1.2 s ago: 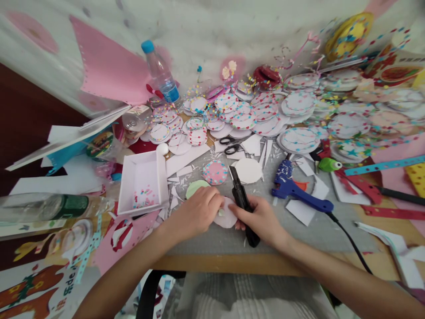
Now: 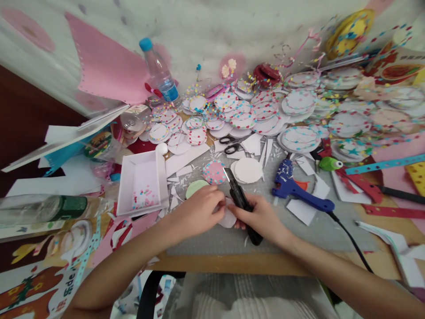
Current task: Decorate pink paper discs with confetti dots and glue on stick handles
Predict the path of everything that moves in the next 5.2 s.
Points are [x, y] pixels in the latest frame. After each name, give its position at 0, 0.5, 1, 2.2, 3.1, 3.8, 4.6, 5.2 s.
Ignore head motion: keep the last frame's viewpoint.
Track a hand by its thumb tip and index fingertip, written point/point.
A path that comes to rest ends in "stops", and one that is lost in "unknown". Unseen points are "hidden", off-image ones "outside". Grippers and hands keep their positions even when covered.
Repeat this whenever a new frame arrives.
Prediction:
black utility knife: [243, 206] [245, 205] [245, 205] [244, 208] [245, 205] [252, 210] [248, 205] [251, 205]
pale pink paper disc: [227, 214] [228, 213] [229, 213] [228, 217] [219, 215] [210, 209] [214, 205] [214, 202]
left hand: [223, 206]/[223, 211] [222, 203]/[222, 211] [226, 209]/[226, 210] [240, 227]/[226, 214] [225, 227]/[211, 207] [210, 212]/[215, 205] [211, 210]/[215, 202] [212, 210]/[213, 197]
right hand: [226, 206]/[233, 212] [228, 203]/[235, 211] [228, 205]/[235, 212] [228, 207]/[236, 215] [229, 206]/[229, 206] [253, 218]/[257, 215] [251, 209]/[255, 210] [259, 210]/[257, 212]

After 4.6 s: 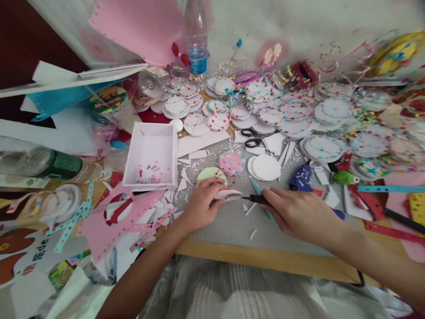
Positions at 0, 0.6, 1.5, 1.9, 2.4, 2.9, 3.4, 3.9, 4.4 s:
black utility knife: [263, 200] [267, 200] [264, 199] [265, 200] [265, 205] [265, 203] [264, 203] [264, 203] [276, 203]
left hand: [223, 198]/[229, 191] [224, 199]/[228, 186] [223, 198]/[230, 194] [223, 201]/[230, 192] [231, 203]/[231, 196] [228, 203]/[231, 196] [226, 203]/[232, 196] [223, 201]/[231, 197] [223, 195]/[226, 185]
right hand: [267, 204]/[270, 206] [275, 206]/[273, 208] [276, 200]/[272, 203] [275, 205]/[273, 206] [281, 210]/[274, 212] [281, 208]/[275, 211] [278, 205]/[272, 207] [277, 205]/[273, 209] [272, 210]/[276, 213]

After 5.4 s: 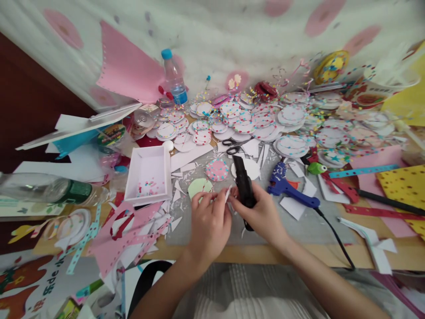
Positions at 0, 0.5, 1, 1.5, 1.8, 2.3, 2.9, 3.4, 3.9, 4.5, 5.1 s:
black utility knife: [244, 191] [237, 174] [238, 177] [243, 177] [243, 179] [242, 179] [243, 179] [242, 180] stops
pale pink paper disc: [228, 194] [220, 180] [218, 182] [219, 181] [219, 182] [218, 184] [221, 186] [220, 187] [218, 179] [223, 183] [229, 186]
left hand: [224, 203]/[230, 189] [217, 186]/[223, 174] [218, 188]/[221, 176] [220, 187]/[222, 178] [220, 188]/[221, 179] [220, 190]/[222, 181] [223, 192]/[225, 182] [222, 191]/[222, 185] [215, 185]/[216, 179] [220, 190]/[226, 180] [224, 194]/[235, 180]
right hand: [232, 196]/[237, 195] [222, 181]/[227, 176] [224, 183]/[230, 182] [227, 183]/[233, 183] [227, 184]/[234, 185] [226, 184]/[232, 183] [227, 184]/[234, 182] [226, 185]/[233, 183] [228, 182]/[233, 182] [225, 183]/[231, 182] [231, 185]/[234, 179]

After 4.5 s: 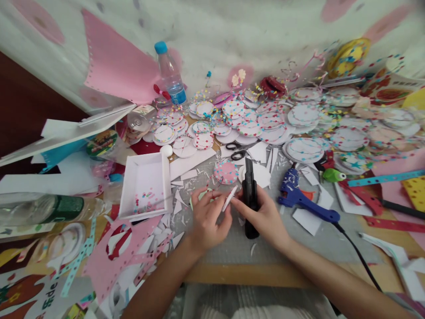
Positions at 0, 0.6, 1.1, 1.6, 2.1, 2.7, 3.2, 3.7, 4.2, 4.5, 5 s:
black utility knife: [250, 197] [252, 197] [251, 195] [253, 194] [250, 195] [235, 203] stops
pale pink paper disc: [230, 198] [237, 201] [230, 195] [233, 198] [211, 189] [207, 187] [210, 188] [210, 188] [210, 188] [212, 188] [202, 183]
left hand: [227, 206]/[235, 195] [232, 210]/[245, 196] [226, 203]/[233, 196] [228, 207]/[238, 196] [204, 189]/[208, 184] [206, 190]/[206, 179] [210, 191]/[209, 181] [208, 191]/[206, 181] [208, 189]/[206, 180] [210, 189]/[210, 182] [203, 186]/[201, 177]
right hand: [232, 198]/[239, 195] [239, 200]/[242, 192] [235, 197]/[240, 193] [238, 195]/[243, 193] [239, 200]/[241, 202] [230, 210]/[235, 212] stops

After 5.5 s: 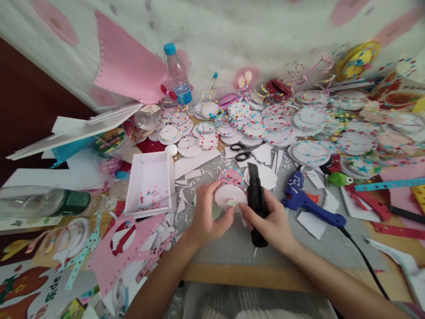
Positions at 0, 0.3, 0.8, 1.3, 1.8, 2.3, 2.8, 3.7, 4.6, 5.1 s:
black utility knife: [256, 203] [259, 201] [252, 204] [254, 206] [256, 205] [253, 207] [256, 205] [255, 208] [261, 225] [271, 250]
pale pink paper disc: [230, 198] [233, 196] [231, 197] [232, 204] [231, 198] [230, 200] [231, 197] [231, 202] [221, 211] [226, 225]
left hand: [232, 209]/[223, 183] [229, 206]/[222, 197] [229, 203]/[227, 211] [230, 207]/[227, 215] [230, 205]/[227, 209] [226, 204]/[226, 211] [230, 204]/[228, 205] [229, 207]/[228, 213] [226, 227]/[215, 194] [241, 243]/[232, 206]
right hand: [240, 204]/[245, 200] [242, 203]/[248, 200] [239, 207]/[241, 200] [239, 210]/[246, 208] [239, 208]/[244, 204] [237, 214]/[239, 207] [239, 208]/[241, 200] [237, 213]/[243, 210] [248, 206]/[242, 211] [267, 263]/[262, 244]

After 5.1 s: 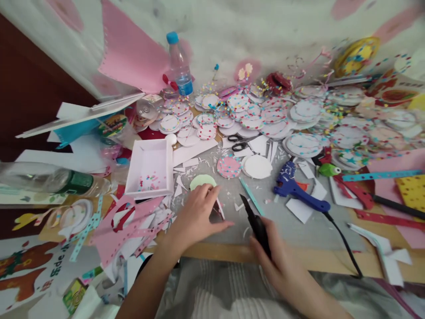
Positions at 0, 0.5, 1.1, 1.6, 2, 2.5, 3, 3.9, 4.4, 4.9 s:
black utility knife: [258, 229] [241, 235] [238, 237] [237, 231] [235, 232] [236, 233] [239, 237] [239, 239] [243, 241] [243, 241]
left hand: [231, 222]/[225, 190] [227, 217]/[219, 186] [225, 217]/[219, 187] [227, 215]/[221, 187] [226, 214]/[222, 186] [225, 216]/[221, 187] [225, 219]/[221, 188] [226, 226]/[215, 200] stops
right hand: [253, 239]/[250, 224] [245, 246]/[235, 224] [250, 251]/[232, 226] [253, 249]/[235, 223] [250, 250]/[234, 222] [244, 246]/[232, 225] [249, 253]/[234, 228] [262, 263]/[237, 231] [263, 262]/[240, 234] [262, 262]/[240, 234]

